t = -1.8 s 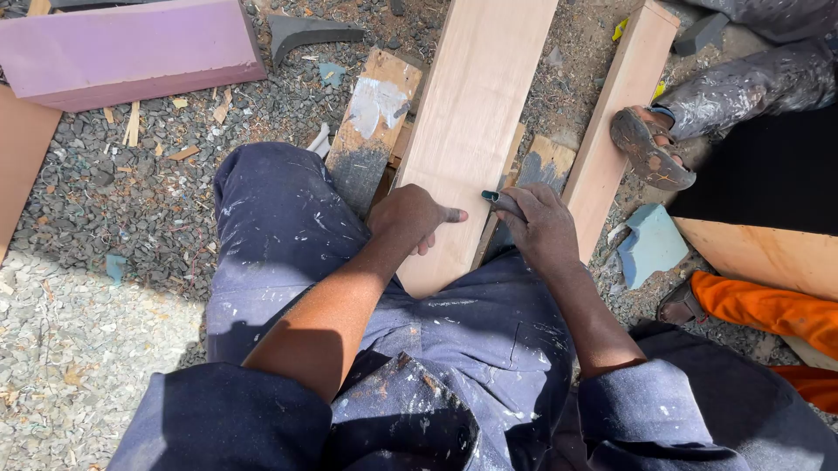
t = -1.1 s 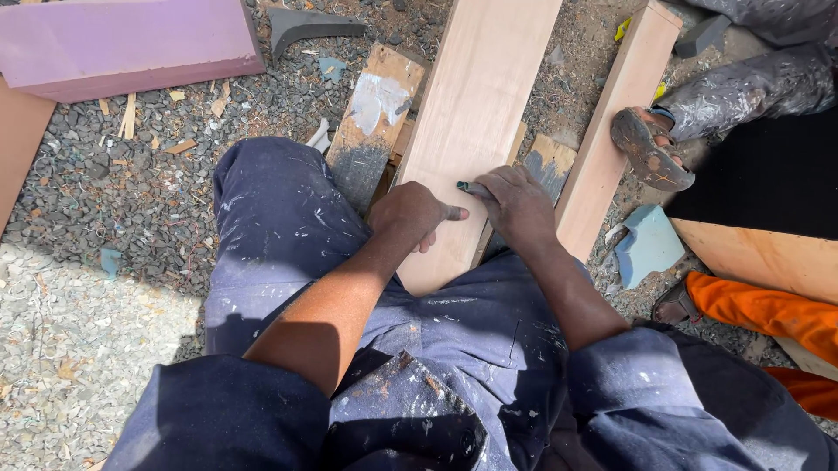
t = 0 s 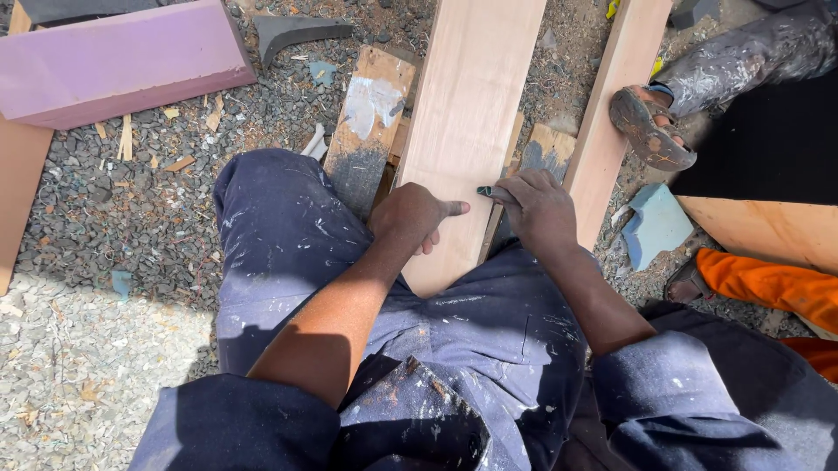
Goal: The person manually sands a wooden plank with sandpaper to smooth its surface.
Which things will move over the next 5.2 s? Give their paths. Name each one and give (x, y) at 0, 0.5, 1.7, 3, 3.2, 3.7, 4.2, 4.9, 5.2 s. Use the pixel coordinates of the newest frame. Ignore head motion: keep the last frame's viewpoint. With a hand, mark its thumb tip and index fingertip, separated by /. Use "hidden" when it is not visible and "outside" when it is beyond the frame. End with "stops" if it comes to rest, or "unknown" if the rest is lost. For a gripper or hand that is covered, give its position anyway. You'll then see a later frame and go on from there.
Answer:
folded dark sandpaper with green backing: (496, 194) (501, 187) (538, 200) (519, 150) (510, 161) (490, 226) (505, 232) (503, 222) (501, 216)
left hand: (460, 210)/(432, 240) (462, 208)/(434, 241) (462, 205)/(431, 237) (463, 206)/(434, 239) (466, 206)/(438, 238) (455, 203)/(436, 240) (490, 247)/(484, 200) (475, 247)/(488, 205) (477, 235)/(467, 183)
right hand: (498, 200)/(500, 188) (503, 193)/(504, 176) (533, 220)/(539, 192) (516, 158)/(517, 142) (506, 177)/(513, 152) (478, 216)/(492, 212) (531, 206)/(517, 207) (535, 202)/(532, 205) (532, 208)/(518, 200)

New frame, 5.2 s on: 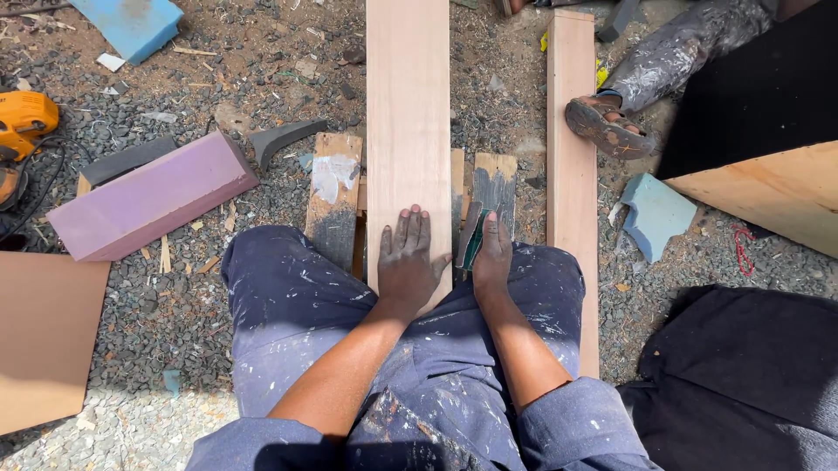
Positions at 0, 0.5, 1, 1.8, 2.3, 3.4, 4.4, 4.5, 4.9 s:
folded dark sandpaper with green backing: (471, 235) (472, 238) (471, 235) (477, 234) (485, 235) (409, 230) (410, 227) (384, 225) (491, 223)
left hand: (449, 257)/(425, 214) (452, 262)/(449, 221) (450, 230)/(451, 196) (455, 256)/(457, 218) (447, 248)/(403, 205) (363, 195)/(375, 212) (362, 189)/(377, 211) (358, 185)/(377, 205) (390, 207)/(374, 208)
right hand: (493, 220)/(486, 218) (490, 213)/(499, 217) (487, 215)/(498, 217) (495, 212)/(506, 217) (493, 215)/(490, 222) (392, 226)/(422, 225) (398, 227)/(422, 224) (372, 234)/(395, 222) (477, 204)/(502, 213)

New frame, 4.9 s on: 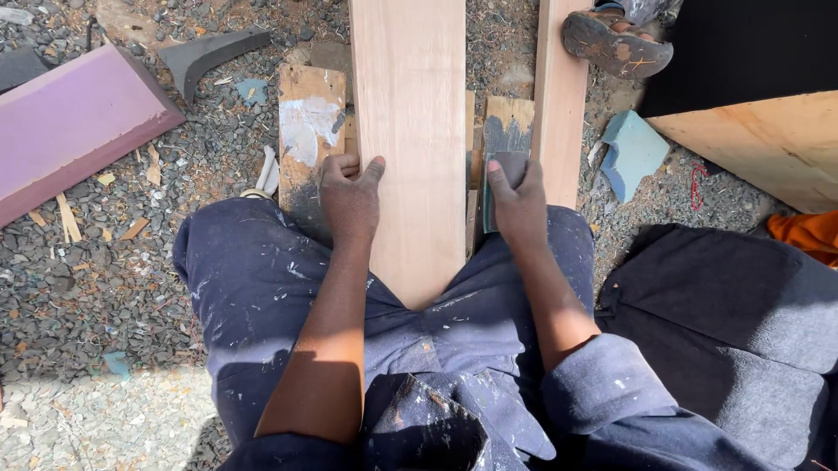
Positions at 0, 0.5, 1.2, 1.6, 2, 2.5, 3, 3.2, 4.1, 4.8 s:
folded dark sandpaper with green backing: (501, 183) (460, 198) (494, 154) (504, 149) (396, 154) (425, 153) (487, 133) (454, 153) (504, 133) (399, 195)
left hand: (381, 162)/(357, 162) (387, 161)/(357, 154) (384, 160)/(365, 157) (367, 155)/(368, 156) (347, 143)/(370, 170) (330, 137)/(364, 160) (330, 137)/(363, 161) (311, 136)/(362, 161) (396, 158)/(362, 125) (351, 140)/(357, 134)
right hand: (490, 162)/(510, 169) (450, 189)/(487, 162) (475, 131)/(509, 140) (495, 119)/(538, 121) (378, 162)/(407, 129) (423, 150)/(432, 124) (482, 126)/(490, 104) (408, 167)/(409, 146) (499, 142)/(524, 131) (396, 208)/(404, 172)

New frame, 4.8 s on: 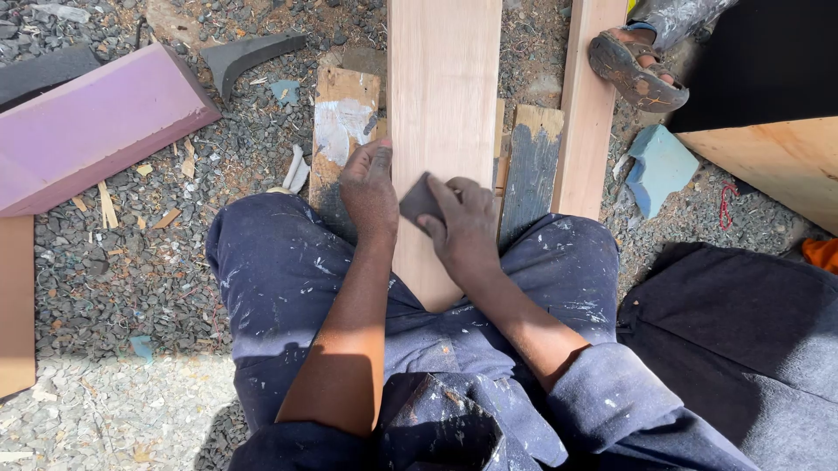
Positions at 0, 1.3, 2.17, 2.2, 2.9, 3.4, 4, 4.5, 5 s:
folded dark sandpaper with green backing: (424, 201) (431, 186) (454, 180) (466, 159) (431, 165) (451, 173) (469, 165) (422, 235) (406, 206)
left hand: (382, 146)/(387, 141) (357, 134)/(380, 133) (361, 129)/(380, 131) (362, 130)/(380, 131) (360, 128)/(384, 131) (362, 129)/(389, 135) (353, 124)/(393, 135) (298, 129)/(347, 115) (296, 128)/(340, 114)
right hand: (421, 214)/(431, 179) (427, 214)/(407, 177) (446, 202)/(438, 166) (458, 181)/(457, 142) (427, 187)/(423, 134) (440, 193)/(448, 140) (454, 185)/(474, 139) (410, 251)/(423, 199) (410, 220)/(413, 201)

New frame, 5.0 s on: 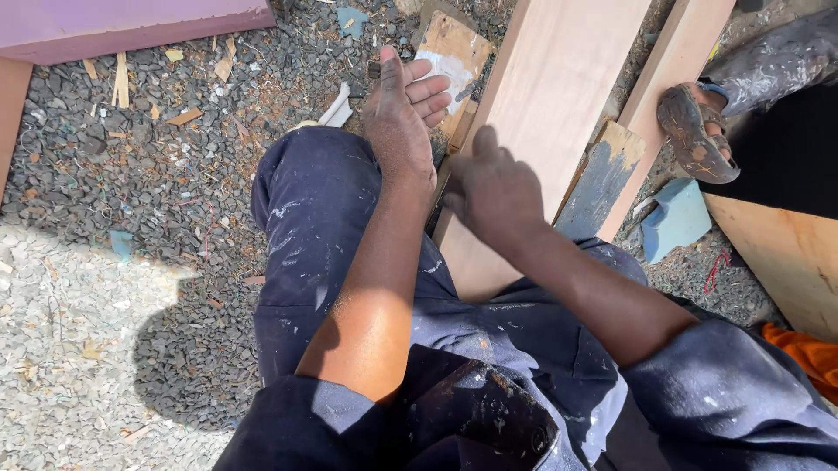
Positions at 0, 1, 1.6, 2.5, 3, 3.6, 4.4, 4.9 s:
folded dark sandpaper with green backing: (457, 183) (487, 147) (531, 128) stops
left hand: (386, 63)/(428, 65) (431, 84)/(440, 74) (452, 164)/(461, 159) (446, 158)/(456, 151) (450, 150)/(442, 159) (435, 164)/(425, 173) (435, 138)/(425, 146) (435, 171)/(435, 176)
right hand: (457, 198)/(466, 181) (501, 177)/(458, 169) (527, 158)/(511, 116) (523, 165)/(513, 116) stops

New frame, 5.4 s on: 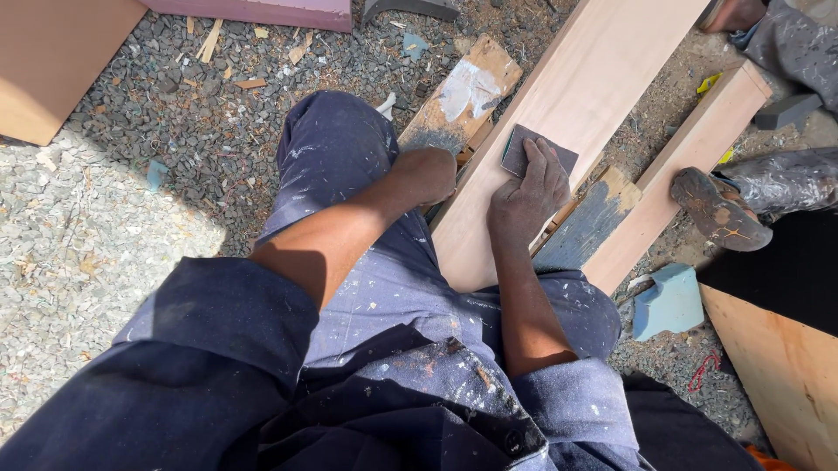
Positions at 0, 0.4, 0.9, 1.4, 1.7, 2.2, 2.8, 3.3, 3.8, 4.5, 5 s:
folded dark sandpaper with green backing: (538, 154) (538, 154) (538, 150) (540, 153) (541, 149) (536, 153) (489, 222) (514, 168) (495, 198) (527, 222) hidden
left hand: (454, 193)/(431, 196) (454, 198)/(444, 200) (449, 208)/(433, 215) (448, 171)/(449, 190) (452, 171)/(453, 180) (470, 178)/(468, 188) (457, 164)/(459, 177) (448, 154)/(455, 152) (452, 168)/(456, 169) (495, 221)/(504, 183) (499, 253)/(496, 190)
right hand: (522, 186)/(523, 142) (524, 185)/(525, 141) (522, 186)/(522, 142) (525, 187)/(526, 142) (527, 181)/(525, 138) (520, 181)/(520, 139) (464, 231)/(488, 202) (484, 183)/(531, 155) (470, 189)/(524, 178) (520, 211)/(533, 197) (552, 217)/(575, 210)

